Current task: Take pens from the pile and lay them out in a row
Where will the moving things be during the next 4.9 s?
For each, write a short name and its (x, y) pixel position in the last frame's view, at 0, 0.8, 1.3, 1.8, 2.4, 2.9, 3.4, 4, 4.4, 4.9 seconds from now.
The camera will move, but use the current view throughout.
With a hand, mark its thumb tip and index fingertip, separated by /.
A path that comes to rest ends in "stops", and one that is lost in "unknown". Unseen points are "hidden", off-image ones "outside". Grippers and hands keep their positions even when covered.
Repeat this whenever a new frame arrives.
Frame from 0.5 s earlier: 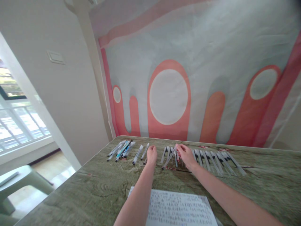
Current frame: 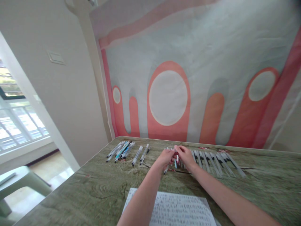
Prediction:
clear pen: (169, 161) (158, 156) (153, 157) (154, 156) (154, 156) (153, 155) (157, 156) (158, 157) (158, 158) (152, 155)
left hand: (176, 148)/(177, 156) (158, 147)/(159, 147) (149, 147)/(150, 146) (151, 146)/(153, 144) (151, 145)/(153, 145) (152, 146)/(154, 145) (158, 147)/(161, 147) (161, 150)/(165, 152) (160, 150)/(163, 152) (151, 145)/(153, 144)
right hand: (177, 147)/(175, 151) (178, 143)/(177, 142) (162, 145)/(160, 142) (159, 147)/(162, 146) (159, 146)/(163, 146) (157, 162)/(159, 162) (163, 150)/(163, 151) (164, 146)/(163, 148) (163, 143)/(163, 146) (161, 148)/(161, 149)

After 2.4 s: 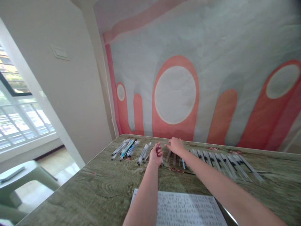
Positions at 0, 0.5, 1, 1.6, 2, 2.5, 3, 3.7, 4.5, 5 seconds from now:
clear pen: (160, 156) (160, 154) (165, 155) (166, 157) (165, 158) (159, 154) (160, 155) (162, 155) (164, 147) (163, 148)
left hand: (157, 144)/(159, 143) (158, 145)/(161, 143) (166, 146)/(169, 147) (169, 149)/(173, 152) (168, 149)/(172, 152) (157, 144)/(160, 142) (158, 144)/(161, 143) (156, 142)/(158, 140) (163, 145)/(164, 142) (162, 145)/(162, 142)
right hand: (166, 145)/(169, 145) (164, 161)/(166, 162) (172, 150)/(170, 151) (173, 146)/(171, 147) (171, 142)/(171, 145) (168, 147)/(168, 148) (168, 149)/(168, 150) (166, 161)/(166, 167) (169, 159)/(168, 165) (169, 160)/(168, 164)

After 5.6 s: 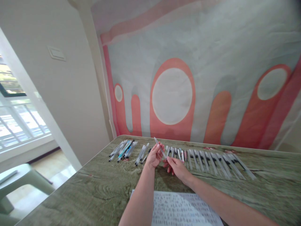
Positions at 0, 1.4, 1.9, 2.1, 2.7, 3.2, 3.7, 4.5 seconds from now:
clear pen: (160, 149) (161, 150) (161, 149) (161, 149) (151, 146) (156, 148) (159, 150) (162, 152)
thin ink refill: hidden hidden hidden hidden (160, 160) (171, 140) hidden hidden
left hand: (159, 146)/(159, 143) (159, 146)/(159, 144) (160, 146)/(159, 144) (159, 146)/(159, 144) (151, 144)/(152, 141) (155, 144)/(157, 144) (159, 146)/(159, 144) (164, 153)/(164, 150)
right hand: (167, 159)/(165, 164) (167, 159)/(166, 165) (166, 161)/(167, 165) (166, 162)/(168, 166) (169, 171)/(169, 174) (176, 153)/(176, 157) (163, 164)/(165, 168) (167, 146)/(166, 145)

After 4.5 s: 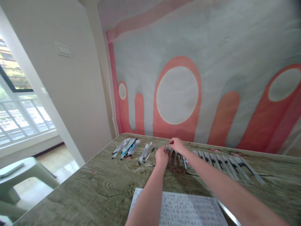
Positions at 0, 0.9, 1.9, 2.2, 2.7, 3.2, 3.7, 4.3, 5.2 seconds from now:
clear pen: (148, 151) (148, 151) (148, 151) (148, 151) (158, 143) (168, 135) (227, 181) (245, 212) (245, 210)
sheet of paper with handwriting: (177, 210) (177, 210) (175, 215) (177, 217) outside (179, 220) outside stops
left hand: (167, 153)/(168, 149) (167, 153)/(167, 149) (161, 146)/(163, 148) (159, 147)/(159, 145) (150, 149)/(149, 149) (169, 139)/(171, 140) (224, 169)/(223, 168) (252, 188)/(255, 198) (248, 187)/(250, 195)
right hand: (171, 145)/(170, 145) (171, 145)/(171, 146) (185, 198)/(180, 191) (191, 222)/(183, 204) outside/(171, 220) (167, 218)/(169, 216) (249, 177)/(245, 173) (254, 185)/(242, 188) (255, 178)/(246, 182)

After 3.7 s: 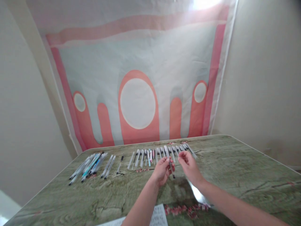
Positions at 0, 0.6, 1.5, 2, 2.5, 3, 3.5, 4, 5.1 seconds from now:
clear pen: (171, 167) (179, 185) stops
left hand: (169, 159)/(170, 159) (183, 166)/(186, 173) (182, 166)/(185, 171) (182, 170)/(183, 171) (182, 169)/(183, 170) (182, 169)/(183, 170) (179, 168)/(182, 168) (183, 169)/(185, 172) (181, 169)/(183, 170)
right hand: (179, 160)/(179, 158) (183, 164)/(180, 169) (186, 159)/(183, 163) (200, 157)/(201, 159) (200, 161)/(199, 156) (201, 163)/(199, 158) (195, 158)/(194, 158) (184, 166)/(184, 169) (206, 162)/(205, 163)

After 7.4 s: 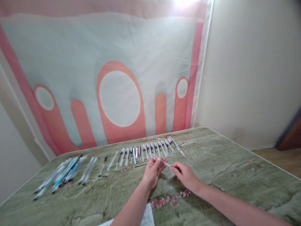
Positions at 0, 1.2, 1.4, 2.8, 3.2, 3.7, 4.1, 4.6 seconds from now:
clear pen: (161, 161) (160, 161) (160, 161) (160, 161) (153, 158) (156, 160) (159, 161) (159, 162)
thin ink refill: hidden hidden hidden hidden (176, 170) (184, 160) (184, 159) (188, 164)
left hand: (160, 159)/(160, 161) (158, 160)/(157, 162) (158, 160)/(157, 162) (158, 160)/(157, 162) (152, 157)/(151, 159) (156, 158)/(157, 159) (157, 158)/(158, 160) (159, 158)/(159, 160)
right hand: (172, 168)/(173, 173) (172, 166)/(172, 173) (171, 168)/(172, 171) (172, 169)/(172, 170) (191, 178)/(192, 180) (192, 169)/(198, 175) (191, 171)/(199, 177) (187, 159)/(191, 163)

